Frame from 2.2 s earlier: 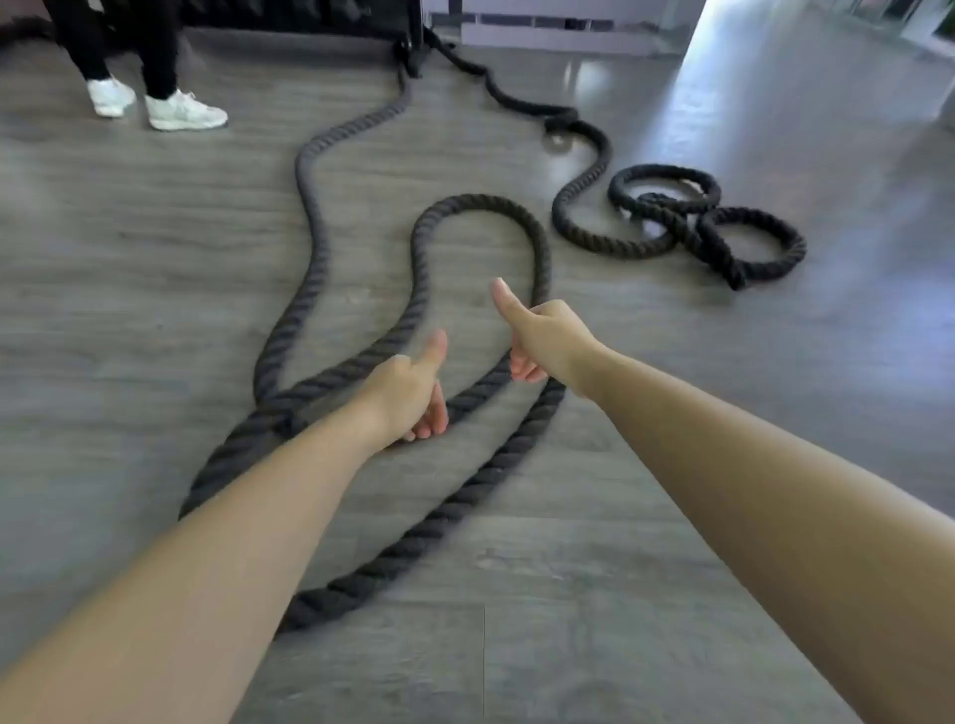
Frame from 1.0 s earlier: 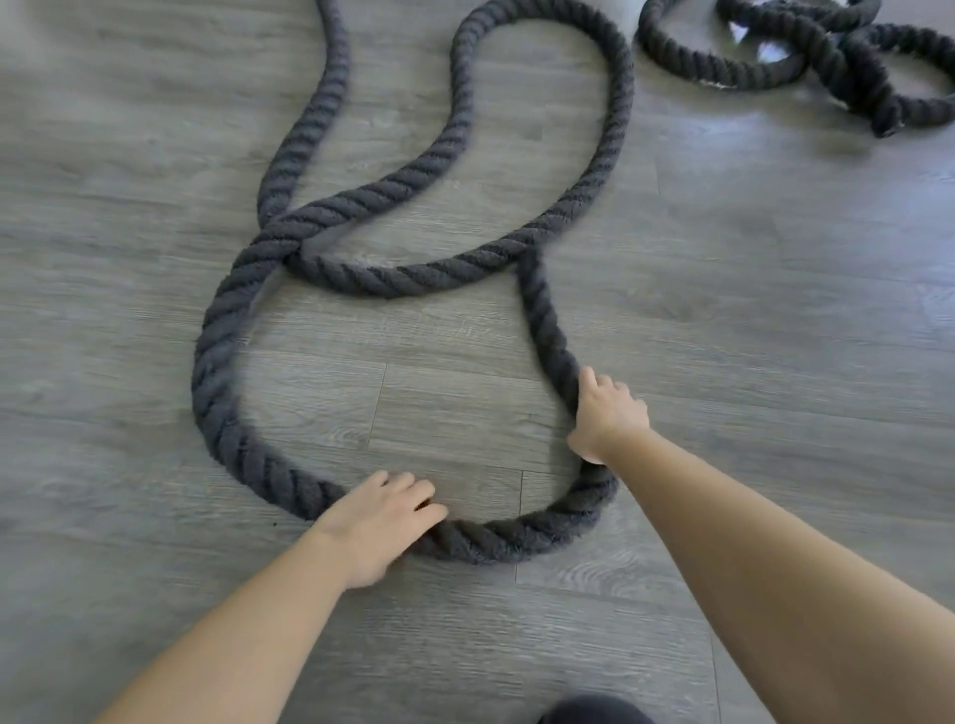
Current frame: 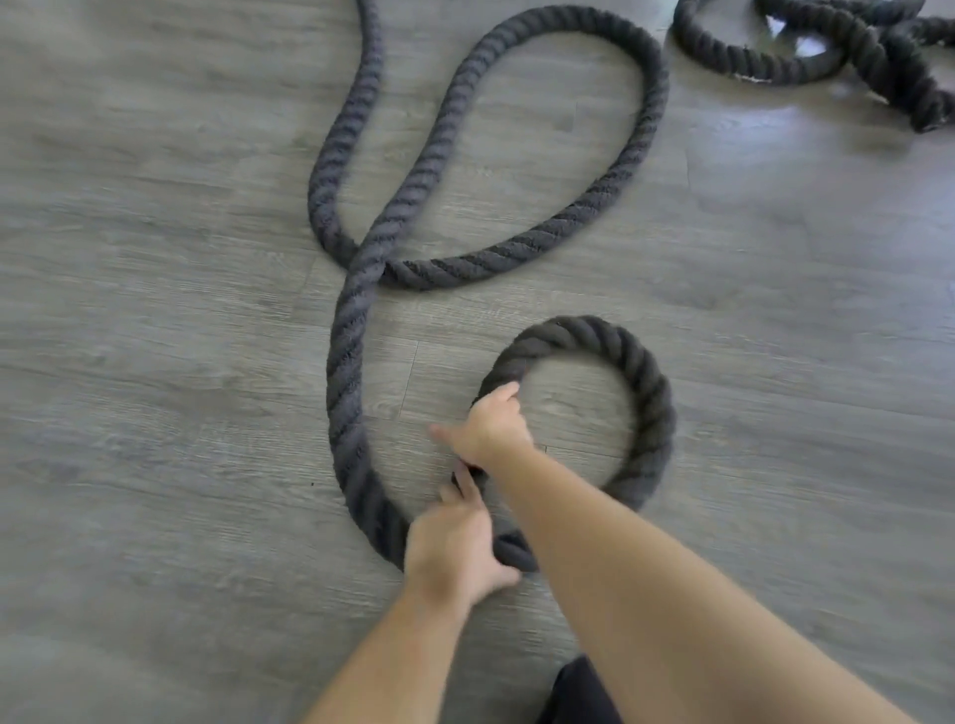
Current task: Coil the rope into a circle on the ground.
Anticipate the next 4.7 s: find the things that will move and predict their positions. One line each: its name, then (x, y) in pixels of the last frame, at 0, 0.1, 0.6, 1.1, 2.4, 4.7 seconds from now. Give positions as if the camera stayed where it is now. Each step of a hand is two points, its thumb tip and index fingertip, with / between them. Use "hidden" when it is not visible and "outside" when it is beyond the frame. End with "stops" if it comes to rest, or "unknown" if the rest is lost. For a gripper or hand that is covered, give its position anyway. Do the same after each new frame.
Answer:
thick dark gray battle rope: (380, 246) (381, 255) (393, 251) (384, 253) (423, 365) (452, 322)
left hand: (520, 545)/(465, 464) (538, 576)/(513, 507) (445, 508)/(480, 395) (535, 488)/(476, 443) (440, 550)/(458, 513) (423, 551)/(450, 500)
right hand: (438, 431)/(521, 382) (458, 462)/(507, 393) (525, 471)/(473, 433) (496, 432)/(536, 378) (563, 402)/(527, 359) (417, 462)/(444, 410)

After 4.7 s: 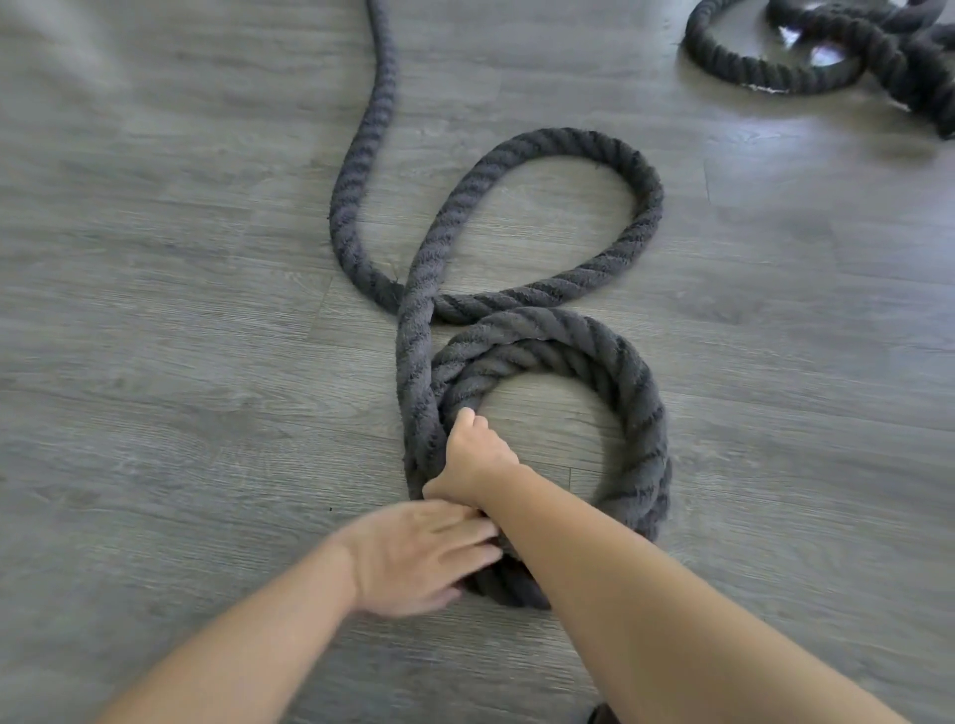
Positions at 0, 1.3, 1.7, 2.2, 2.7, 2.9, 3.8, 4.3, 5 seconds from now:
thick dark gray battle rope: (470, 340) (472, 346) (469, 345) (462, 334) (449, 349) (448, 354) (462, 339) (473, 335) (477, 324)
left hand: (445, 583)/(474, 529) (508, 580)/(518, 565) (429, 526)/(485, 437) (548, 551)/(522, 492) (473, 597)/(508, 560) (447, 587)/(455, 586) (443, 506)/(491, 419) (537, 510)/(533, 471) (494, 482)/(496, 438)
right hand: (436, 487)/(463, 431) (459, 511)/(458, 427) (498, 528)/(472, 468) (563, 469)/(564, 474) (419, 546)/(467, 448) (424, 528)/(462, 430) (525, 550)/(493, 434) (567, 529)/(546, 443) (604, 529)/(557, 434)

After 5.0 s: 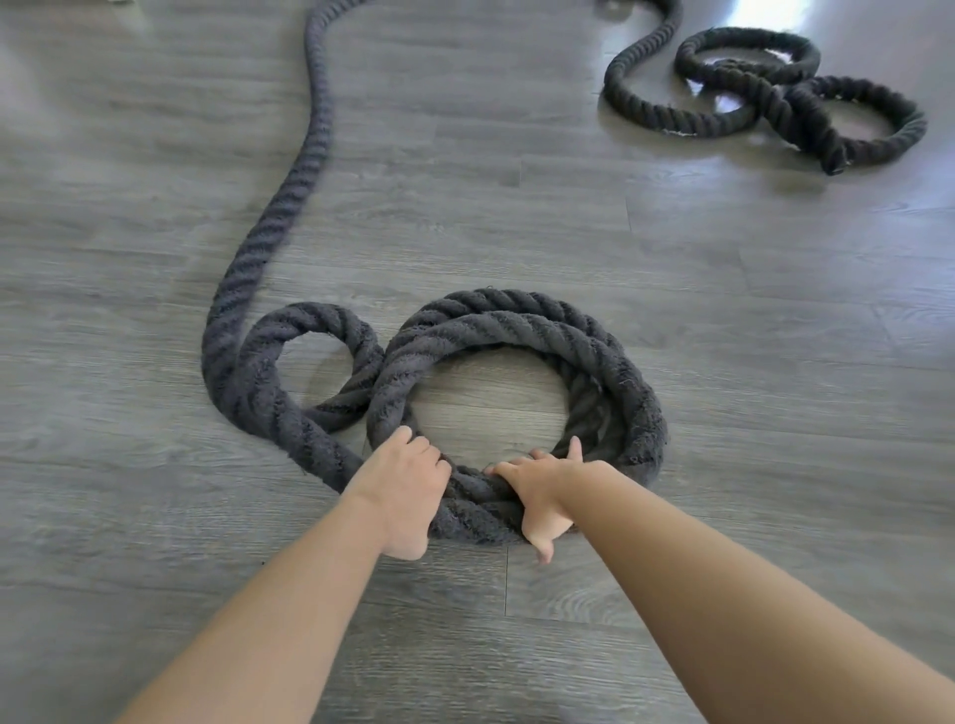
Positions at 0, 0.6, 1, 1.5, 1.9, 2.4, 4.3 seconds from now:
thick dark gray battle rope: (409, 361) (406, 368) (403, 371) (400, 377) (408, 372) (453, 325) (341, 398)
left hand: (430, 520)/(432, 474) (441, 544)/(445, 476) (467, 539)/(455, 510) (358, 356)/(313, 341) (347, 320)/(369, 346) (420, 381)/(410, 327) (384, 677)/(406, 657)
right hand: (541, 559)/(496, 466) (529, 519)/(486, 473) (562, 550)/(504, 473) (517, 520)/(497, 512) (513, 516)/(494, 507) (524, 518)/(523, 516) (352, 599)/(374, 476)

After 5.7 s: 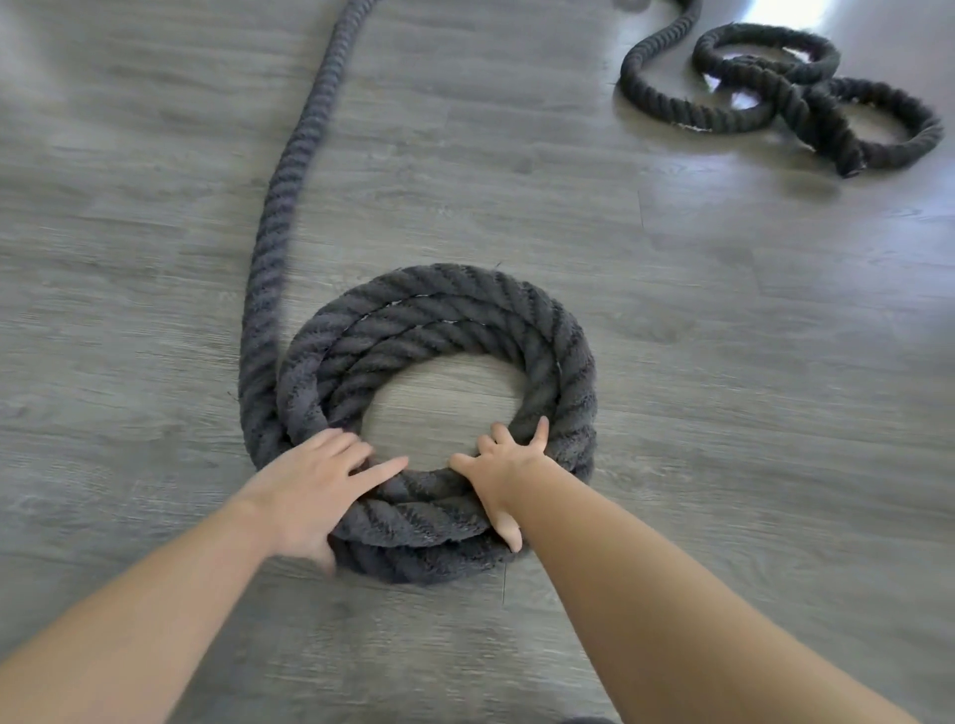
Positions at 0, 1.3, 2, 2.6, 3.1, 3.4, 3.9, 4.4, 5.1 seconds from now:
thick dark gray battle rope: (380, 328) (367, 282) (402, 231) (399, 219) (402, 208) (405, 197) (422, 187) (426, 186) (439, 180)
left hand: (350, 576)/(408, 451) (378, 462)/(393, 371) (396, 410)/(420, 333) (357, 248)/(370, 287) (355, 245)/(314, 262) (381, 225)/(340, 204) (434, 309)/(478, 260) (468, 311)/(475, 271) (469, 311)/(468, 260)
right hand: (518, 531)/(465, 460) (460, 370)/(474, 366) (498, 328)/(541, 278) (509, 319)/(540, 265) (514, 316)/(539, 262) (519, 307)/(539, 251) (549, 276)/(539, 218) (555, 258)/(547, 205) (511, 274)/(544, 271)

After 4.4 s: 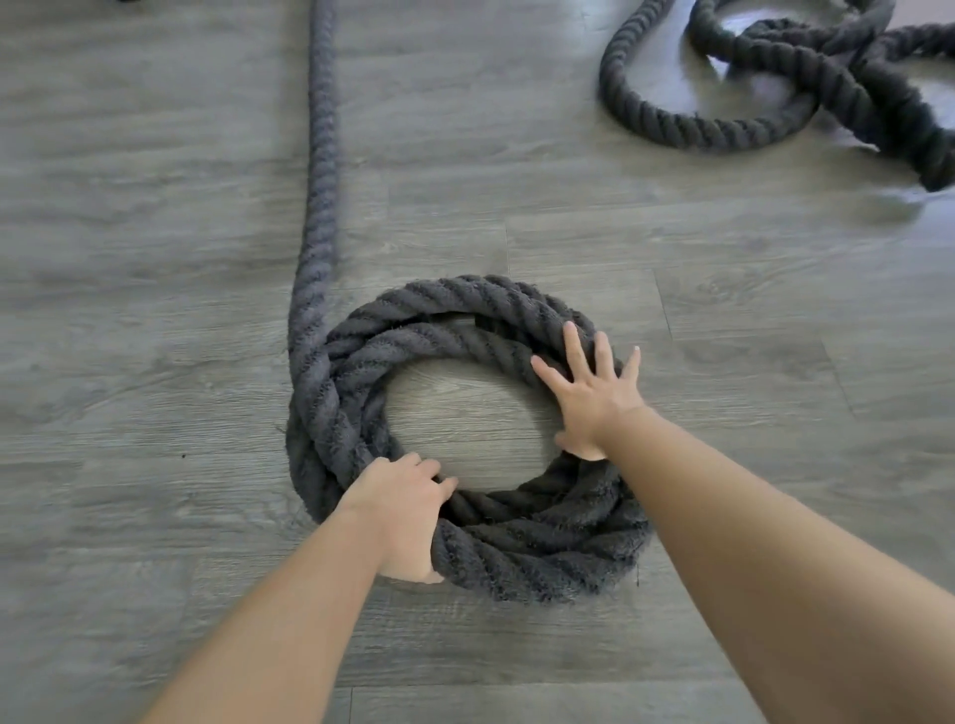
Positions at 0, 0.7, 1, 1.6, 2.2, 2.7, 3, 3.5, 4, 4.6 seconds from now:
thick dark gray battle rope: (366, 373) (380, 375) (381, 355) (383, 344) (405, 309) (410, 283) (405, 271) (412, 256) (398, 206) (395, 167)
left hand: (455, 572)/(456, 471) (457, 569)/(444, 463) (457, 569)/(447, 459) (469, 563)/(462, 466) (488, 521)/(504, 431) (443, 464)/(432, 399) (465, 425)/(451, 383) (350, 389)/(402, 342) (422, 354)/(416, 295) (298, 280)/(362, 238)
right hand: (561, 428)/(538, 351) (506, 523)/(551, 456) (506, 518)/(549, 458) (492, 499)/(574, 434) (538, 436)/(582, 366) (554, 341)/(580, 299) (463, 327)/(471, 353) (423, 315)/(445, 358) (458, 285)/(512, 256) (460, 281)/(542, 230)

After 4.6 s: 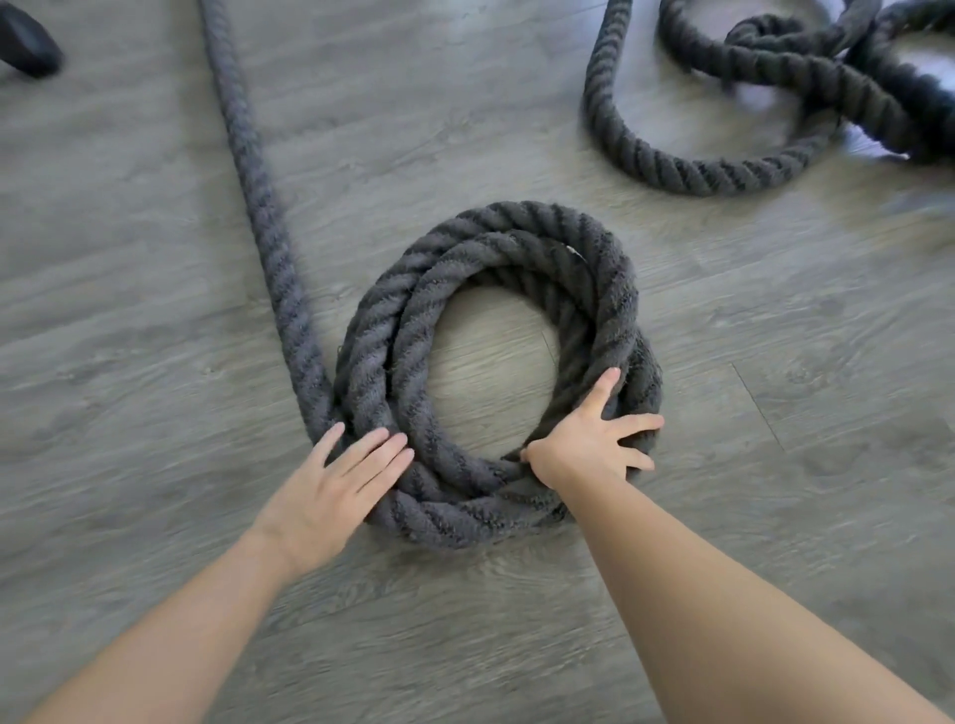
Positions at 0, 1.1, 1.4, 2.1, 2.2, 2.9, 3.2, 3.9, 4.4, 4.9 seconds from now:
thick dark gray battle rope: (415, 328) (332, 280) (324, 282) (324, 259) (321, 254) (329, 208) (337, 192) (323, 194) (322, 178) (308, 155)
left hand: (331, 507)/(400, 432) (450, 457)/(437, 391) (457, 436)/(428, 382) (383, 398)/(382, 334) (390, 391)/(384, 329) (468, 329)/(425, 292) (474, 346)/(425, 315) (398, 325)/(398, 278) (302, 175)/(258, 214) (291, 185)/(258, 176)
right hand: (532, 448)/(619, 368) (476, 331)/(491, 255) (457, 359)/(526, 295) (477, 316)/(498, 280) (480, 308)/(499, 272) (467, 205)/(482, 150) (460, 259)/(525, 181) (463, 279)/(549, 253) (469, 247)/(544, 204) (462, 190)/(508, 122)

